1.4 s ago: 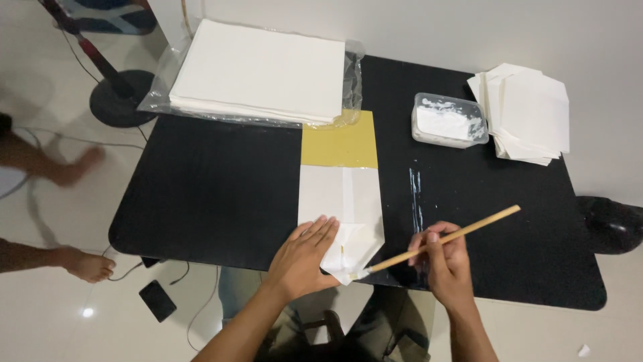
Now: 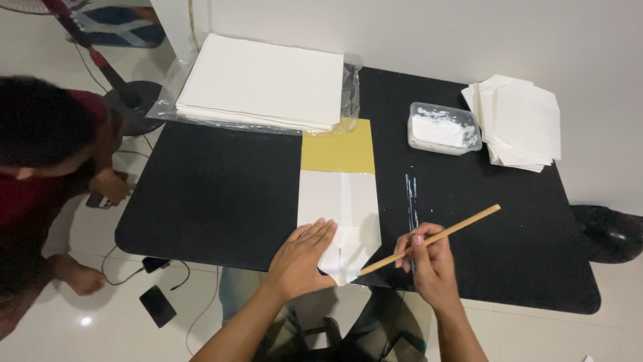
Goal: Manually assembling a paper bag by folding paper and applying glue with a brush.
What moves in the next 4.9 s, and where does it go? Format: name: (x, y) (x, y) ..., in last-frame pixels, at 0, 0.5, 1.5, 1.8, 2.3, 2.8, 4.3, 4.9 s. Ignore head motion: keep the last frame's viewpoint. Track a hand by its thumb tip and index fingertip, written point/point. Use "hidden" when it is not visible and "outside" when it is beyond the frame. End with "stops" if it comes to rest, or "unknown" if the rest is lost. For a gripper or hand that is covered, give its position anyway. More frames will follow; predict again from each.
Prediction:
long wooden glue brush: (422, 244) (441, 248) (441, 255) (431, 254) (441, 249) (433, 249) (436, 239) (438, 247)
right hand: (416, 237)/(414, 236) (440, 242)/(435, 241) (444, 250)/(444, 253) (431, 251)/(430, 253) (435, 240)/(432, 242) (431, 234)/(424, 238) (427, 223)/(417, 232) (431, 232)/(421, 236)

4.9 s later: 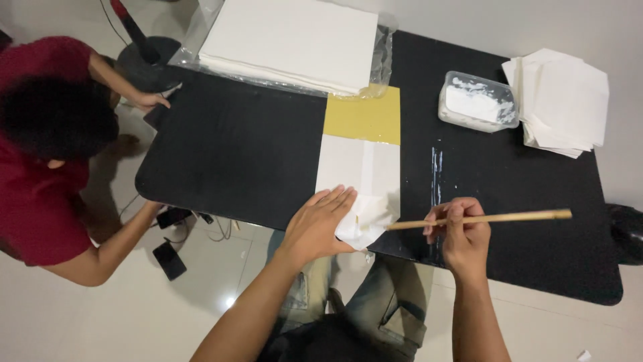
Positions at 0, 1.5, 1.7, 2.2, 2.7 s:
long wooden glue brush: (466, 220) (479, 247) (468, 255) (542, 200) (511, 132)
left hand: (358, 252)/(356, 195) (357, 254)/(357, 199) (355, 249)/(357, 197) (358, 250)/(359, 197) (372, 237)/(370, 191)
right hand: (461, 204)/(447, 208) (479, 225)/(460, 237) (454, 236)/(438, 248) (531, 173)/(520, 179) (498, 119)/(501, 117)

